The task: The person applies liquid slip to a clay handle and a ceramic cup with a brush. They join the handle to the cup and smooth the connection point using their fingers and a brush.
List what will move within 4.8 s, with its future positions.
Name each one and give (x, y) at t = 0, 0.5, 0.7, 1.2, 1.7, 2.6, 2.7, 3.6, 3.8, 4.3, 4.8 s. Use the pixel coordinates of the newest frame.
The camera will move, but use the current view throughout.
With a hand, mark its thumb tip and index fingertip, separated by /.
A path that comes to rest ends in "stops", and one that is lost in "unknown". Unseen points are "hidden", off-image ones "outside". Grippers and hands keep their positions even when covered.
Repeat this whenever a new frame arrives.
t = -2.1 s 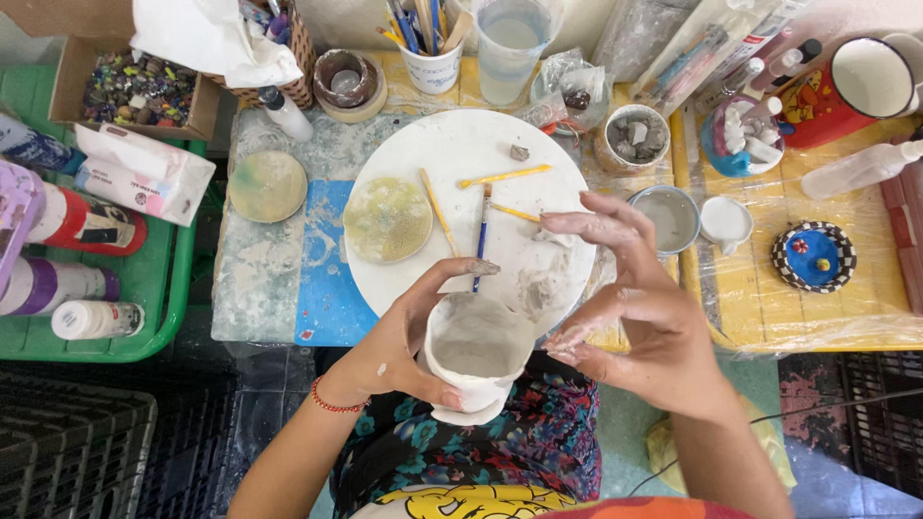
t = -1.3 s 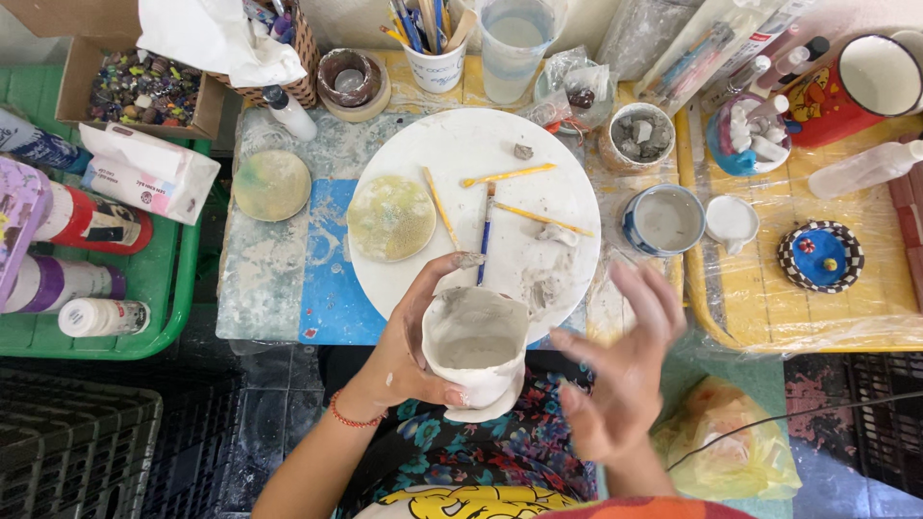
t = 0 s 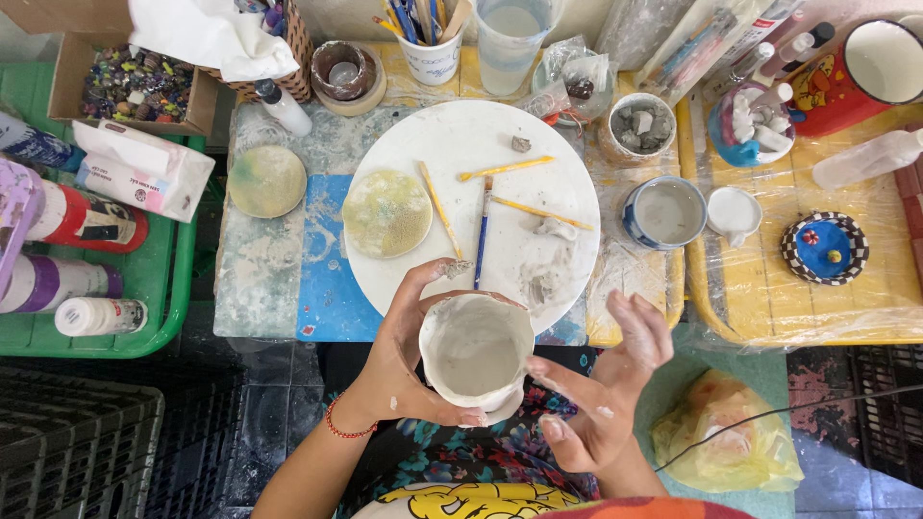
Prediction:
white clay cup: (476, 355) (482, 360) (478, 358) (482, 361) (460, 365) (450, 306) (446, 304) (412, 279) (410, 277) stops
yellow paintbrush: (539, 212) (539, 212) (539, 212) (539, 212) (539, 212) (539, 212) (539, 212) (539, 212) (530, 191) (520, 155) (502, 204)
left hand: (477, 424)/(454, 263) (476, 430)/(463, 270) (468, 428)/(461, 268) (469, 423)/(473, 269) (442, 429)/(475, 283) (483, 356)/(413, 249) (469, 355)/(408, 242) (405, 314)/(381, 222) (403, 313)/(379, 222) (398, 302)/(379, 226) (392, 303)/(376, 226)
right hand: (547, 416)/(535, 359) (552, 406)/(538, 365) (542, 411)/(525, 367) (536, 406)/(532, 358) (502, 423)/(493, 379) (556, 252)/(574, 227) (561, 244)/(573, 220) (551, 233)/(559, 210) (540, 225)/(552, 208) (537, 180)/(542, 165) (522, 177)/(519, 153)

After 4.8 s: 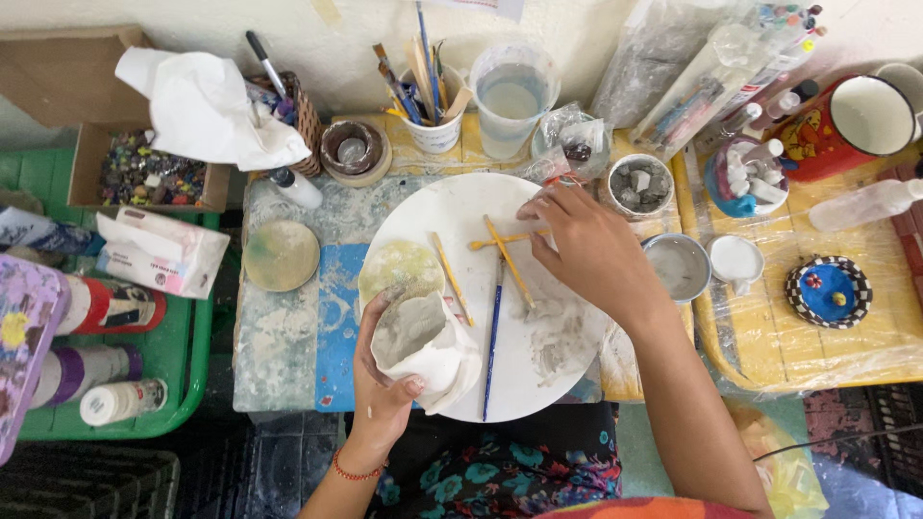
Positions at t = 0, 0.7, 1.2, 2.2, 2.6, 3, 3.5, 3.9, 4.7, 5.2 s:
white clay cup: (424, 346) (438, 343) (484, 365) (552, 410) (547, 411) (541, 411) (539, 409) (533, 412) (523, 411) (507, 404)
yellow paintbrush: (508, 239) (575, 252) (721, 292) (609, 428) (606, 431) (619, 441) (610, 429) (603, 411) (611, 413) (615, 411)
left hand: (418, 378)/(394, 292) (434, 376)/(407, 292) (469, 392)/(475, 294) (526, 429)/(554, 319) (516, 421)/(552, 319) (506, 423)/(550, 320) (510, 424)/(547, 320) (506, 425)/(545, 315) (499, 426)/(532, 315) (481, 418)/(519, 310)
right hand: (533, 242)/(529, 219) (590, 261)/(594, 248) (713, 290)/(721, 288) (625, 432)/(649, 433) (617, 427)/(647, 431) (629, 424)/(646, 418) (625, 417)/(641, 417) (617, 399)/(631, 397) (617, 395)/(628, 390) (625, 382)/(634, 381)

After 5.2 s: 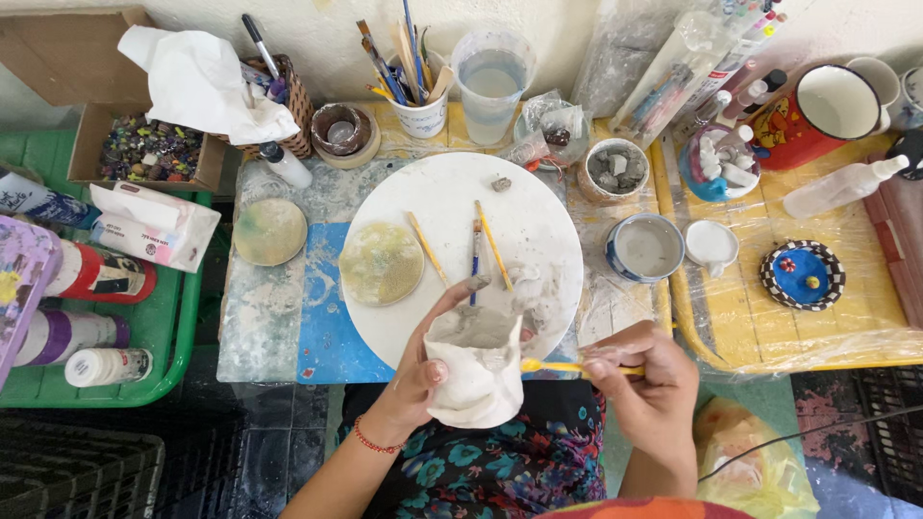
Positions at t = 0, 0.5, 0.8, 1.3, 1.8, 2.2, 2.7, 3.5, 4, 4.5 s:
white clay cup: (473, 365) (430, 338) (416, 331) (437, 342) (467, 365) (467, 360) (472, 360) (487, 364) (473, 344) (412, 339)
small clay handle: hidden hidden hidden (567, 302) (537, 367) (533, 365) (543, 372) (527, 358) (541, 343) (471, 328)
yellow paintbrush: (571, 368) (538, 238) (538, 246) stops
left hand: (443, 368)/(491, 283) (406, 360)/(421, 265) (391, 355)/(401, 265) (423, 366)/(418, 270) (476, 414)/(446, 282) (479, 412)/(442, 281) (487, 424)/(452, 290) (459, 377)/(496, 286) (505, 396)/(447, 283) (446, 373)/(380, 292)
right hand: (593, 356)/(601, 355) (546, 265)/(554, 240) (525, 302)/(519, 269) (568, 324)/(561, 287) (548, 387)/(529, 350) (543, 388)/(528, 353) (545, 393)/(539, 359) (569, 413)/(588, 335) (587, 346)/(595, 318) (536, 316)/(552, 301)

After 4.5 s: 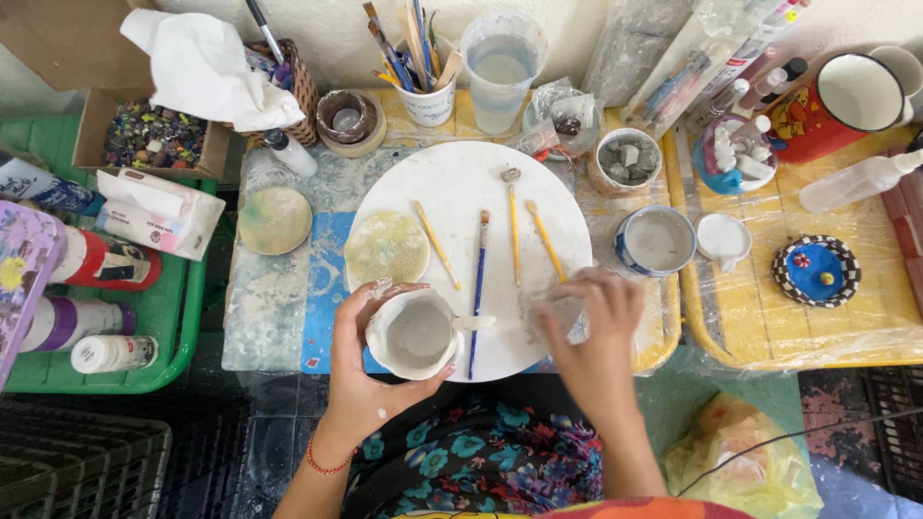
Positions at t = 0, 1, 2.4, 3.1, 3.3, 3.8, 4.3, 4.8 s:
white clay cup: (414, 333) (454, 328) stops
small clay handle: (475, 323) (514, 330) stops
yellow paintbrush: (515, 236) (515, 236) (705, 272) (698, 372) (705, 370) (697, 380) (682, 393) (676, 397)
left hand: (449, 368)/(382, 285) (482, 371)/(433, 268) (585, 342)/(629, 317) (587, 379)/(641, 336) (588, 387)/(644, 347) (599, 389)/(640, 373) (610, 390)/(631, 378) (614, 392)/(631, 379)
right hand: (541, 310)/(558, 296) (514, 270)/(542, 255) (693, 293)/(706, 293) (698, 385)/(707, 377) (705, 383)/(719, 383) (687, 395)/(701, 396) (677, 406)/(688, 406) (678, 416)/(682, 410)

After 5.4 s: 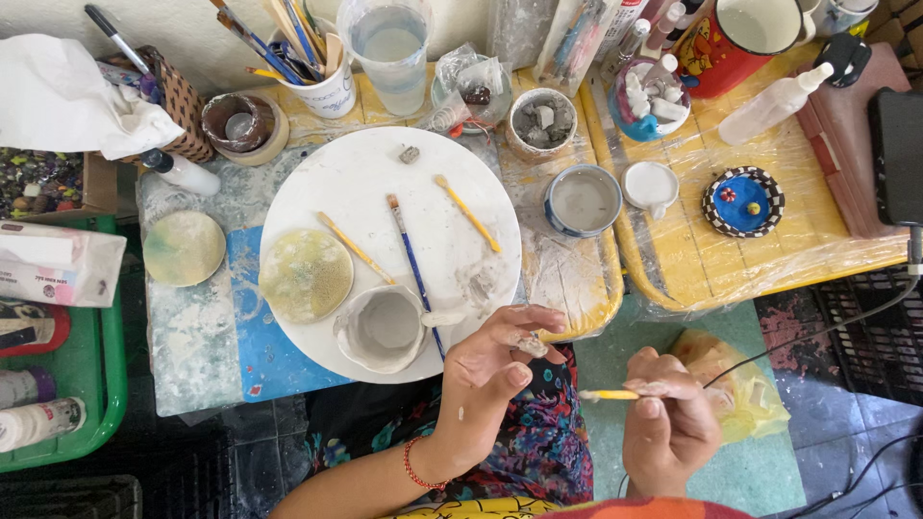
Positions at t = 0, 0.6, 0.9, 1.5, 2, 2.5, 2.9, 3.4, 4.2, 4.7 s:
yellow paintbrush: (614, 395) (620, 374) (620, 370) (608, 356) (602, 333) (602, 335) (598, 335) (619, 241) (587, 272) (563, 299)
left hand: (521, 361)/(548, 337) (538, 353)/(556, 356) (544, 356)/(552, 341) (551, 374)/(551, 362) (526, 347)/(554, 344) (519, 341)/(553, 343) (529, 352)/(550, 356) (538, 360)/(537, 365) (530, 413)/(539, 413) (417, 341)/(438, 304)
right hand: (648, 400)/(643, 390) (651, 385)/(647, 377) (648, 381)/(646, 374) (633, 367)/(630, 355) (621, 346)/(616, 338) (620, 347)/(616, 340) (616, 347)/(613, 339) (630, 260)/(638, 250) (610, 289)/(608, 277) (592, 318)/(590, 305)

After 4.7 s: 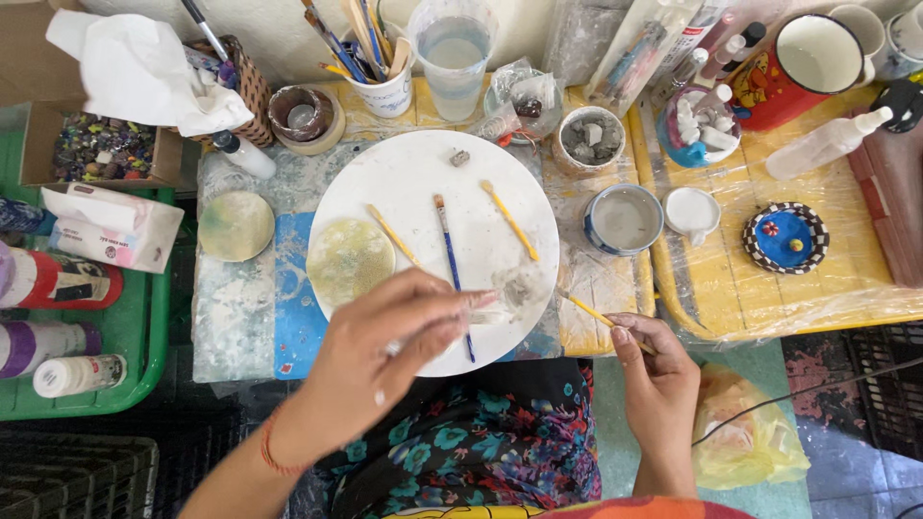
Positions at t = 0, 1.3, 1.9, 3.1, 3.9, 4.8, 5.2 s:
white clay cup: (420, 320) (420, 320) (420, 320) (420, 320) (435, 332) (450, 375) (450, 381)
small clay handle: (487, 316) (487, 316) (487, 316) (487, 316) (459, 269) (473, 316) (476, 321)
yellow paintbrush: (591, 313) (578, 318) (573, 320) (588, 323) (534, 335) (522, 355) (535, 361)
left hand: (459, 332)/(483, 298) (507, 237)/(478, 263) (502, 240)/(462, 255) (396, 395)/(453, 263) (444, 385)/(425, 246) (449, 439)/(436, 264) (451, 444)/(435, 266)
right hand: (619, 335)/(618, 322) (601, 336)/(598, 323) (595, 338)/(592, 326) (611, 349)/(608, 336) (546, 347)/(560, 341) (551, 367)/(564, 366) (574, 369)/(585, 368)

